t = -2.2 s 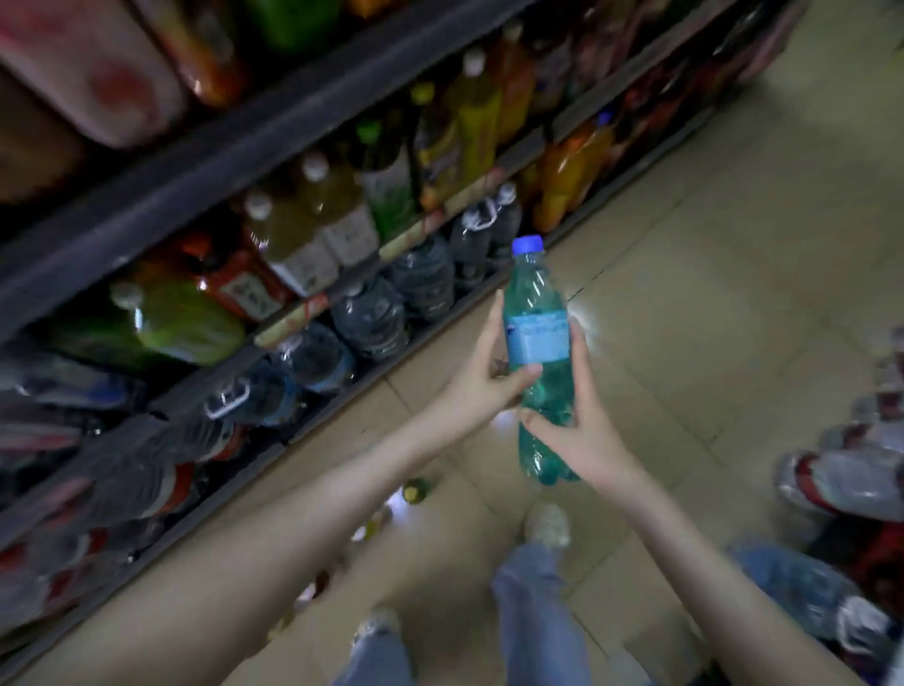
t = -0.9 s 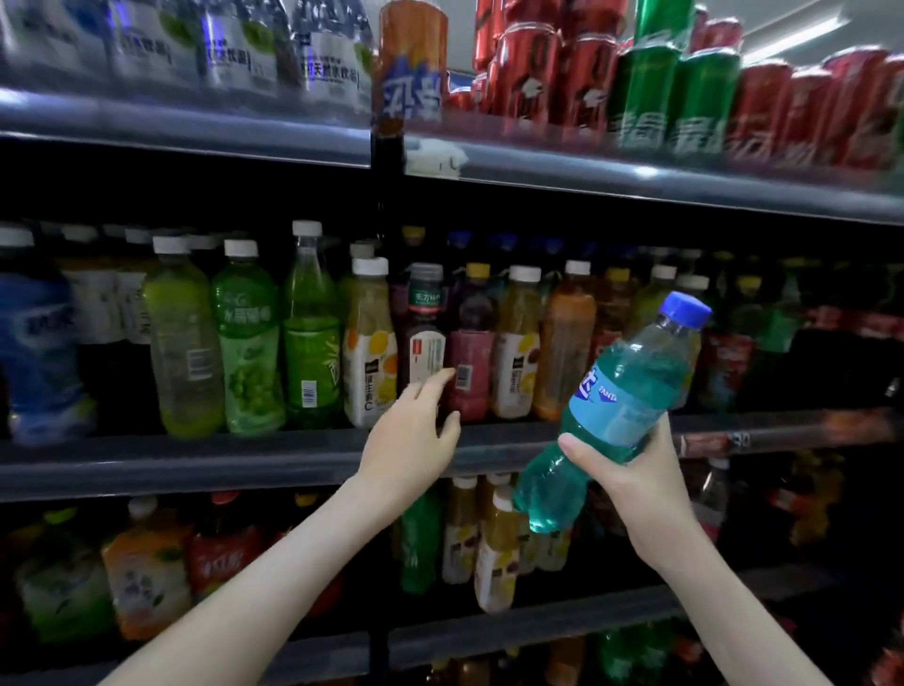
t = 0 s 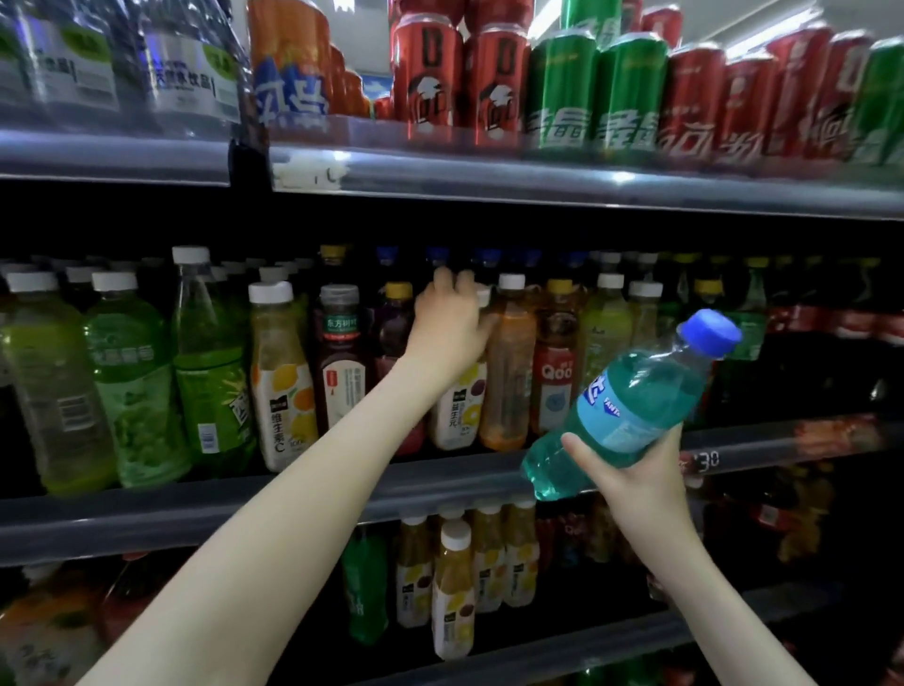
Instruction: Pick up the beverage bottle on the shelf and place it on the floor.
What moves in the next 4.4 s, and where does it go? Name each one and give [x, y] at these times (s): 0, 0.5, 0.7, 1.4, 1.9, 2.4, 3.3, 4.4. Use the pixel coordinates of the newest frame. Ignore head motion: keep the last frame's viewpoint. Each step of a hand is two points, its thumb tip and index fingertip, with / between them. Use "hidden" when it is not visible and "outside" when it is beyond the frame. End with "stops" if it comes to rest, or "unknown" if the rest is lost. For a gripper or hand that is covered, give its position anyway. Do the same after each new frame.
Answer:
teal Fanta bottle with blue cap: [629, 407] [591, 372] [522, 364] [454, 351] stops
yellow passion fruit juice bottle with white cap: [463, 379] [396, 352] [342, 369] [335, 459] [365, 633] [411, 596] stops
green soda bottle with yellow cap: [364, 587] [364, 587] [364, 587] [364, 587] [364, 587] [364, 587] [369, 557] [365, 598]
left hand: [496, 314]/[469, 275] [397, 296]/[379, 295] [340, 301]/[329, 305] [338, 393]/[333, 376] [394, 567]/[386, 540] [427, 561]/[411, 541] [388, 589]/[361, 525] [376, 625]/[346, 570]
right hand: [562, 441]/[622, 380] [516, 404]/[575, 362] [460, 396]/[522, 346] [425, 422]/[486, 355] [463, 535]/[470, 489] [443, 596]/[458, 576] [423, 613]/[446, 536] [378, 629]/[391, 564]

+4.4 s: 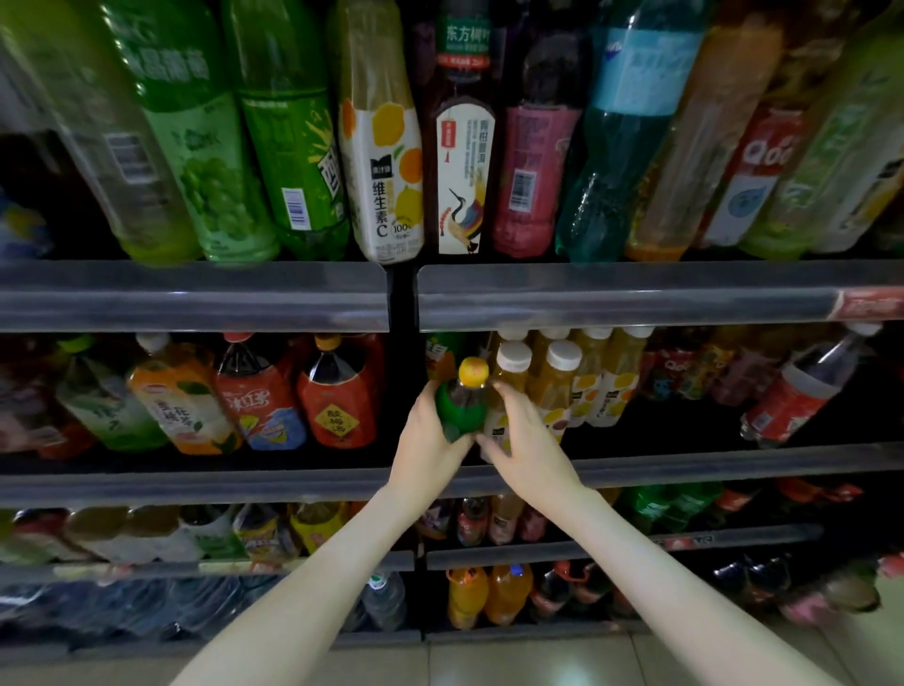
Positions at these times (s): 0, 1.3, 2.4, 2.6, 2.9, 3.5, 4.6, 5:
Qoo juice bottle with red label: [763, 149] [782, 126] outside [794, 431] [799, 479] [740, 397] [743, 384] [743, 384]
yellow vitamin C juice bottle with white cap: [869, 184] [869, 184] [869, 184] [869, 184] [869, 184] [869, 184] [869, 184] [898, 131]
green tea bottle with white cap: [833, 141] [833, 141] [833, 141] [833, 141] [833, 141] [833, 141] [833, 141] [849, 124]
left hand: [476, 427]/[443, 376] [662, 154]/[691, 25] [891, 437]/[895, 334] [815, 496]/[770, 419] [855, 498]/[787, 466] [733, 438]/[703, 383] [836, 217]/[864, 146] outside
right hand: [480, 431]/[493, 375] [751, 117]/outside [868, 383]/outside [798, 454]/[850, 386] [808, 434]/[786, 433] [730, 418]/[746, 370] [886, 202]/outside [893, 156]/outside

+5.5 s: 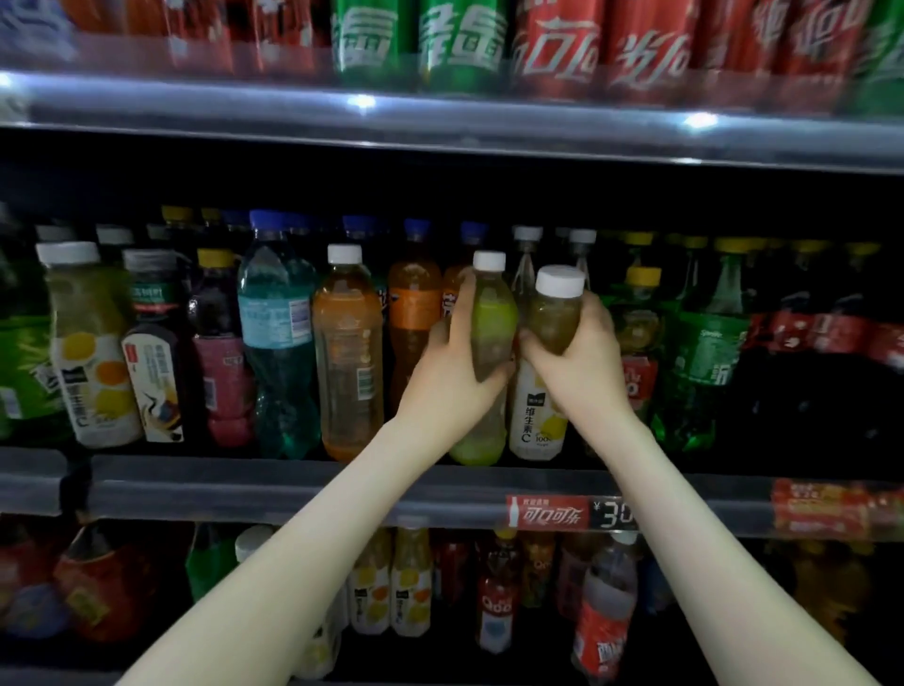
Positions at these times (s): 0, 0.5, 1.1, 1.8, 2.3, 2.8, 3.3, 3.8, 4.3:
yellow vitamin C juice bottle with white cap: [547, 364] [536, 478] [359, 608] stops
orange tea bottle with white cap: [347, 354] [347, 354] [347, 354] [347, 354] [351, 333] [394, 365] [514, 485] [617, 477] [547, 609]
green tea bottle with white cap: [484, 361] [484, 345] [484, 345] [484, 345] [484, 345] [484, 345] [484, 345] [481, 356] [413, 411]
left hand: [517, 357]/[471, 264] [425, 602]/[395, 536] [291, 656]/[252, 589] [314, 546]/[302, 502] [343, 409]/[320, 323] [352, 444]/[313, 372] [474, 546]/[483, 454] [524, 334]/[458, 280] [463, 441]/[350, 370]
right hand: [522, 331]/[552, 297] [453, 529]/[483, 442] [330, 611]/[366, 561] [328, 549]/[335, 492] [310, 349]/[373, 282] [347, 411]/[421, 326] [481, 531]/[526, 425] [578, 490]/[626, 410] [512, 652]/[529, 552]

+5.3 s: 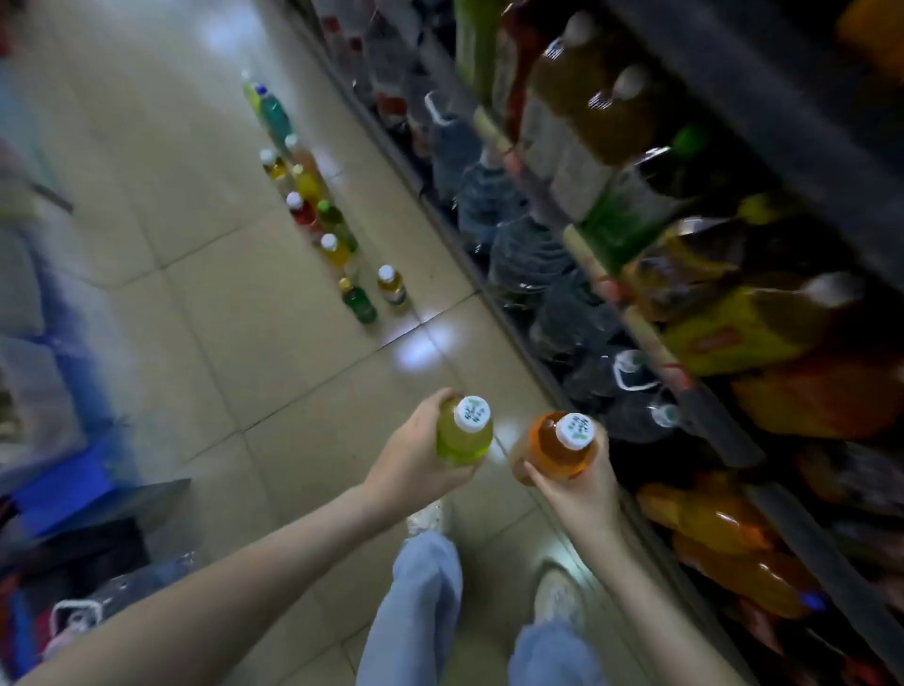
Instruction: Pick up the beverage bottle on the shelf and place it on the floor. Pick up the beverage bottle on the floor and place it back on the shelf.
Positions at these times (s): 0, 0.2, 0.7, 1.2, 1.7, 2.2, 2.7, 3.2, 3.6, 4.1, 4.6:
orange tea bottle with white cap: [557, 446] [483, 408] [453, 404] [437, 386] hidden hidden hidden hidden hidden hidden hidden
green tea bottle with white cap: [463, 429] [421, 388] [417, 406] [401, 391] hidden hidden hidden hidden hidden hidden hidden
left hand: [476, 457]/[452, 396] [435, 405]/[410, 378] [430, 416]/[408, 394] [467, 417]/[460, 379] unknown
right hand: [518, 471]/[550, 426] [462, 421]/[481, 396] [444, 418]/[460, 394] [507, 398]/[536, 350] unknown

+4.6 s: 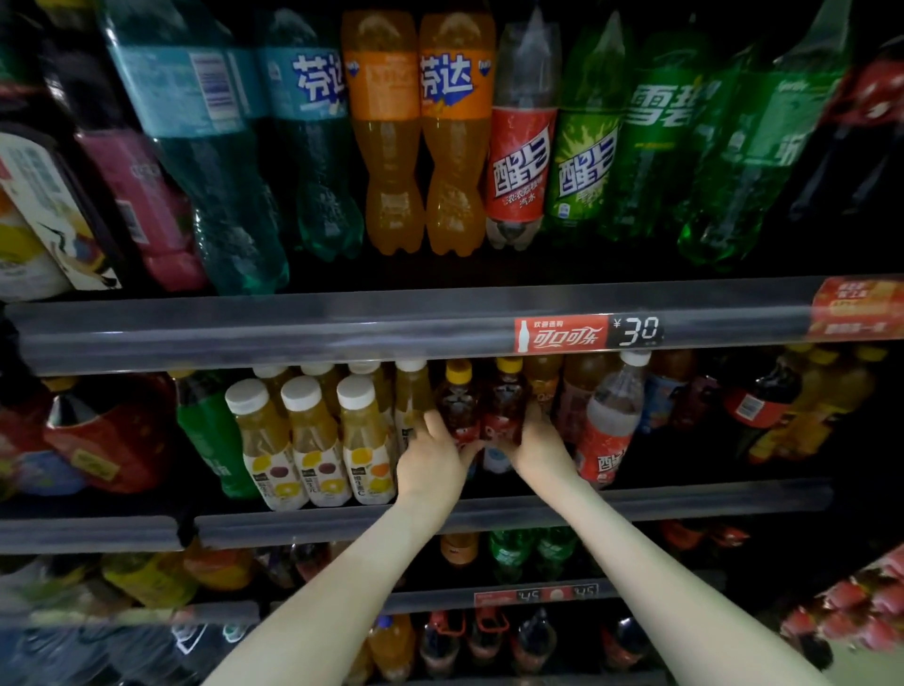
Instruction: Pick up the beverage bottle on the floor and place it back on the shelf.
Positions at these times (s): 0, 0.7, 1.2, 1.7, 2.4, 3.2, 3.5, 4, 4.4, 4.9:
clear soda bottle with red label: [610, 420] [606, 440] [785, 158] [539, 133] [547, 109] [544, 127] stops
grape juice bottle with pink label: [124, 163] [124, 163] [124, 163] [124, 163] [124, 163] [124, 163] [124, 163] [147, 141] [117, 154] outside
left hand: [479, 437]/[430, 411] [518, 488]/[537, 438] [574, 287]/[542, 174] [555, 179]/[504, 142] [457, 213]/[436, 164] [303, 406]/[304, 370] [166, 326]/[153, 271] outside [47, 227]/outside [50, 273]/outside
right hand: [496, 439]/[523, 400] [570, 462]/[600, 415] [629, 178]/[697, 95] [507, 152]/[558, 74] [504, 209]/[543, 123] [335, 405]/[331, 357] [236, 315]/[227, 233] [56, 121]/[24, 0] [41, 144]/[5, 44] outside

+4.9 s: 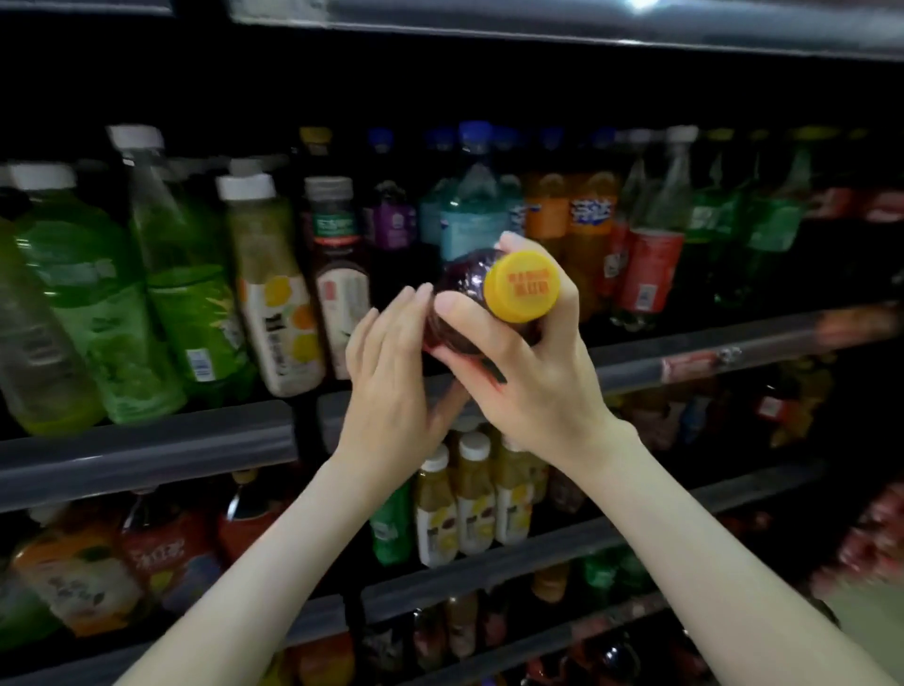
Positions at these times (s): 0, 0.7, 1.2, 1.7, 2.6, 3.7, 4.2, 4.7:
grape juice bottle with pink label: [487, 300] [858, 480] [794, 450] [825, 428] [812, 420] [779, 415] stops
Coca-Cola bottle with yellow cap: [775, 400] [775, 400] [775, 400] [775, 400] [757, 417] outside [898, 201] [804, 214]
left hand: [461, 360]/[422, 294] [880, 519]/[824, 465] [807, 474]/[767, 425] [770, 440]/[774, 390] [795, 419]/[735, 399] outside [802, 244]/[799, 177] [799, 247]/[801, 179]
right hand: [438, 336]/[446, 288] [863, 511]/[894, 452] [795, 485]/[788, 442] [833, 452]/[823, 412] [801, 435]/[810, 411] outside [873, 237]/[882, 203] [793, 257]/[807, 209]

